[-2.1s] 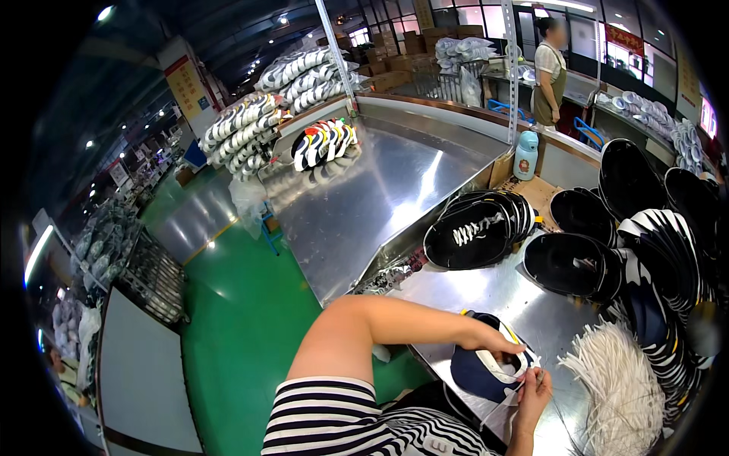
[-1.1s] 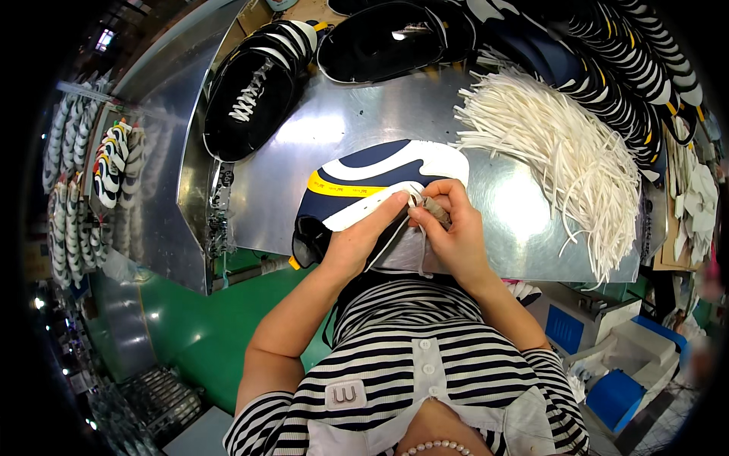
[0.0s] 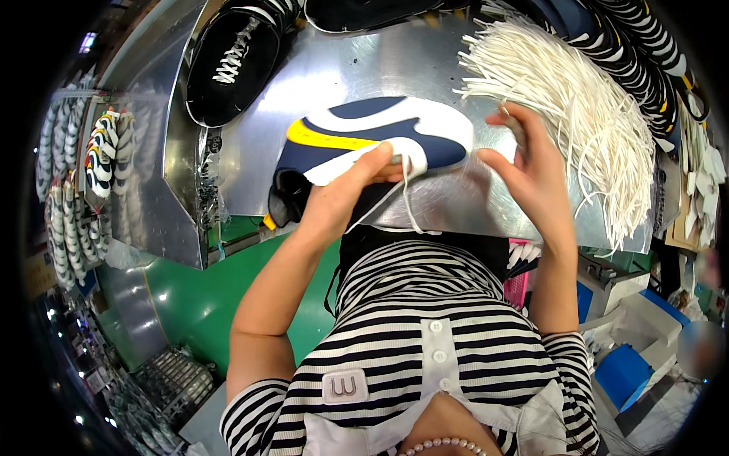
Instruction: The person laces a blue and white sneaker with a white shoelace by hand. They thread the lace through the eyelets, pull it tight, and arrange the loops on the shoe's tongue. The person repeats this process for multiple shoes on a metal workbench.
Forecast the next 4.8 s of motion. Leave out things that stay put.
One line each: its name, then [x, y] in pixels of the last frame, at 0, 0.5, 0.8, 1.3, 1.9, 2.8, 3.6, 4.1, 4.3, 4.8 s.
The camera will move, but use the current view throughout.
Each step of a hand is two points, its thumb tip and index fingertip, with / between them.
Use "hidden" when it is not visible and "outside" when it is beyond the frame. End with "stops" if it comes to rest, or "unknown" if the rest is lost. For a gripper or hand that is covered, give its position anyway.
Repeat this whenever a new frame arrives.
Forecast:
navy and white sneaker upper: [371, 150] [372, 129] [383, 114] [379, 123] [393, 145] [405, 156] [371, 150] [382, 154] [393, 136] [415, 149]
white shoelace: [407, 188] [415, 170] [423, 152] [433, 192] [433, 140] [443, 150] [421, 201] [424, 196] [416, 180] [429, 154]
lacing hook with wrapped handle: [515, 128] [499, 136] [447, 157] [497, 264] [459, 116] [435, 174] [484, 142] [488, 141] [500, 145] [511, 152]
left hand: [387, 148]/[396, 154] [389, 174]/[382, 158] [400, 166]/[398, 150] [390, 162]/[382, 144] [420, 160]/[407, 159] [411, 178]/[414, 164] [417, 171]/[411, 173] [401, 150]/[399, 150] [308, 126]/[308, 125] [374, 210]/[377, 210]
right hand: [475, 151]/[486, 121] [473, 130]/[473, 132] [421, 160]/[420, 164] [481, 273]/[479, 262] [436, 115]/[436, 105] [434, 180]/[444, 174] [446, 151]/[471, 127] [456, 147]/[473, 137] [472, 148]/[487, 136] [493, 148]/[502, 154]

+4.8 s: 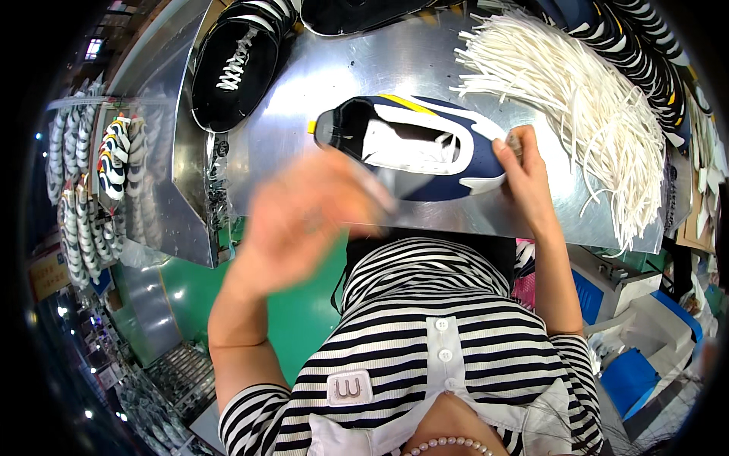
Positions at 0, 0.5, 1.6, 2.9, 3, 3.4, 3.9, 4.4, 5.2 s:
navy and white sneaker upper: [412, 148] [406, 144] [395, 150] [418, 152] [418, 152] [418, 152] [418, 167] [422, 157] [425, 168]
white shoelace: [416, 154] [421, 138] [346, 143] [442, 175] [440, 174] [439, 170] [438, 172] [443, 182] [441, 207]
lacing hook with wrapped handle: [514, 148] [469, 143] [469, 142] [480, 163] [481, 160] [472, 158] [459, 151] [459, 156] [462, 140]
left hand: [361, 213]/[364, 212] [393, 144]/[392, 145] [255, 134]/[269, 130] [413, 138]/[411, 139] [403, 144]/[398, 142] [391, 172]/[385, 154] [412, 132]/[416, 151] [435, 149]/[425, 148] [437, 167]/[437, 173]
right hand: [495, 145]/[505, 150] [442, 146]/[462, 125] [446, 146]/[458, 131] [455, 161]/[450, 160] [450, 155]/[449, 151] [446, 157]/[442, 142] [435, 157]/[451, 127] [439, 159]/[456, 138] [442, 164]/[450, 162]

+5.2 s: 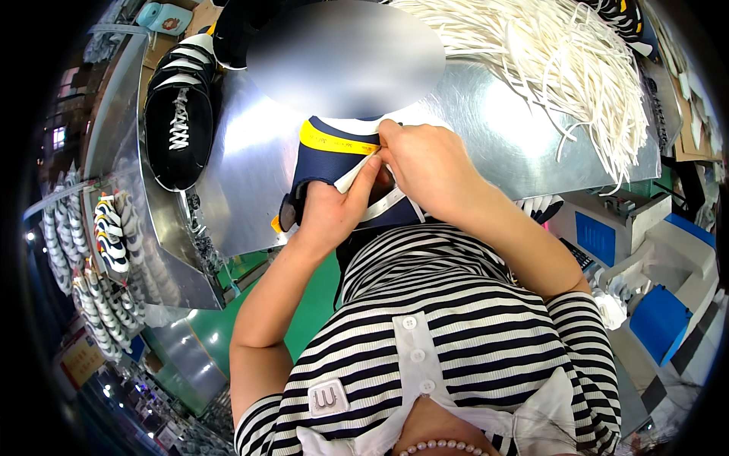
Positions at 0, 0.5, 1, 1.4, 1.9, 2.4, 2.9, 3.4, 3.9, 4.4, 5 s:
navy and white sneaker upper: [359, 169] [355, 167] [356, 175] [346, 182] [350, 180] [346, 179] [354, 180] [352, 183] [355, 152] [338, 135] [357, 153]
white shoelace: [393, 199] [402, 181] [322, 179] [385, 198] [401, 179] [378, 180] [361, 207] [392, 187] [388, 144] [392, 128] [386, 141]
lacing hook with wrapped handle: [397, 124] [395, 114] [393, 104] [410, 139] [406, 138] [397, 134] [390, 125] [420, 117] [429, 191] [425, 149] [412, 133]
left hand: [376, 161]/[380, 166] [374, 158]/[364, 142] [179, 288]/[157, 270] [376, 214]/[366, 209] [381, 169]/[329, 123] [370, 200]/[354, 136] [332, 245]/[341, 189] [351, 246]/[341, 222] [365, 171]/[354, 161] [371, 171]/[362, 161] [374, 178]/[364, 161]
right hand: [385, 155]/[393, 150] [393, 119]/[393, 115] [396, 110]/[402, 106] [387, 158]/[391, 128] [382, 152]/[383, 131] [385, 140]/[392, 126] [384, 132]/[390, 120] [394, 122]/[397, 112] [417, 196]/[420, 185] [401, 154]/[409, 142] [382, 135]/[380, 134]

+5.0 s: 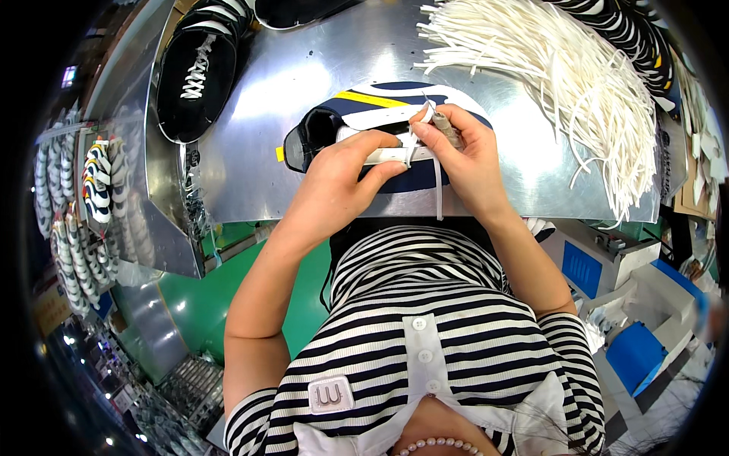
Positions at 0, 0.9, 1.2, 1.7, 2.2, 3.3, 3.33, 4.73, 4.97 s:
navy and white sneaker upper: [387, 137] [394, 140] [393, 141] [398, 142] [401, 152] [375, 168] [375, 167] [393, 161] [391, 161]
white shoelace: [419, 131] [416, 141] [425, 139] [431, 144] [439, 170] [410, 176] [410, 176] [414, 165] [420, 169]
lacing hook with wrapped handle: [447, 129] [430, 177] [435, 180] [446, 183] [470, 195] [428, 139] [429, 139] [461, 135] [451, 141]
left hand: [400, 165]/[392, 146] [403, 172]/[400, 148] [406, 176]/[403, 148] [410, 171]/[402, 156] [408, 187]/[405, 163] [396, 163]/[363, 130] [394, 161]/[363, 130] [391, 162]/[376, 132] [395, 157]/[374, 116]
right hand: [417, 125]/[414, 123] [421, 175]/[426, 177] [428, 179]/[434, 181] [438, 184]/[447, 179] [457, 193]/[464, 180] [396, 149]/[396, 136] [397, 147]/[397, 135] [440, 137]/[447, 131] [433, 151]/[440, 141]

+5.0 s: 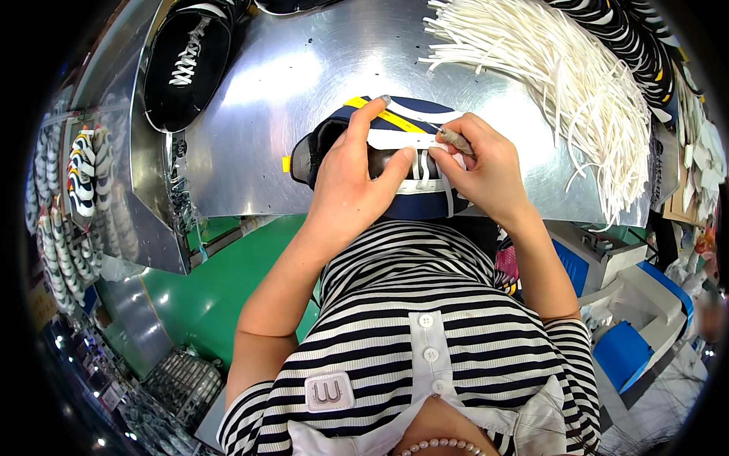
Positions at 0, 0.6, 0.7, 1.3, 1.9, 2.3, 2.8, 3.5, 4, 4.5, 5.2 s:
navy and white sneaker upper: [393, 157] [395, 158] [394, 155] [393, 147] [398, 139] [407, 142] [399, 107] [427, 106] [425, 81] [401, 130] [403, 126]
white shoelace: [423, 166] [424, 162] [425, 161] [422, 157] [436, 146] [443, 157] [428, 121] [453, 135] [452, 117] [434, 129] [447, 133]
lacing hook with wrapped handle: [456, 140] [467, 152] [467, 149] [451, 144] [485, 139] [465, 218] [462, 239] [485, 192] [454, 233] [472, 141] [467, 173]
left hand: [398, 153]/[378, 109] [399, 138]/[386, 107] [399, 136]/[387, 107] [391, 128]/[381, 105] [414, 171]/[407, 152] [420, 165]/[419, 141] [417, 143]/[408, 127] [438, 163]/[438, 146] [431, 142]/[431, 121] [428, 157]/[418, 141] [427, 157]/[410, 140]
right hand: [436, 149]/[444, 139] [446, 156]/[451, 147] [448, 151]/[455, 144] [438, 145]/[444, 137] [454, 135]/[467, 132] [461, 217]/[461, 205] [438, 235]/[439, 223] [451, 180]/[466, 164] [429, 231]/[429, 219] [438, 132]/[447, 122] [461, 174]/[470, 172]

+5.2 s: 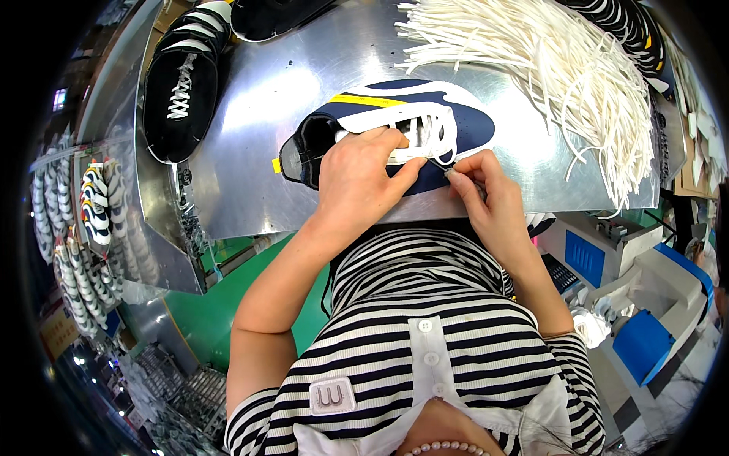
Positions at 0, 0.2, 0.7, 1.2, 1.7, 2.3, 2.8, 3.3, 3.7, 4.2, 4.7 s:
navy and white sneaker upper: [387, 136] [389, 138] [387, 152] [374, 159] [379, 166] [363, 168] [360, 166] [369, 162] [368, 167] [368, 166] [376, 173]
white shoelace: [433, 137] [432, 140] [422, 170] [407, 187] [408, 169] [395, 165] [408, 160] [394, 170] [404, 177] [406, 168] [417, 176]
lacing hook with wrapped handle: [458, 174] [459, 178] [508, 191] [421, 157] [519, 74] [430, 122] [433, 143] [424, 149] [417, 154] [421, 152] [433, 130]
left hand: [415, 163]/[397, 149] [418, 168]/[398, 155] [404, 192]/[397, 184] [400, 191]/[396, 186] [404, 197]/[401, 176] [369, 141]/[353, 120] [393, 155]/[359, 121] [390, 158]/[374, 123] [395, 162]/[359, 128] [389, 160]/[365, 128] [400, 165]/[370, 118]
right hand: [452, 176]/[461, 174] [450, 177]/[460, 176] [473, 191]/[480, 175] [415, 170]/[414, 155] [489, 84]/[479, 59] [399, 141]/[398, 134] [417, 142]/[425, 134] [394, 148]/[404, 146] [413, 163]/[422, 152] [413, 159]/[424, 150] [416, 135]/[421, 120]

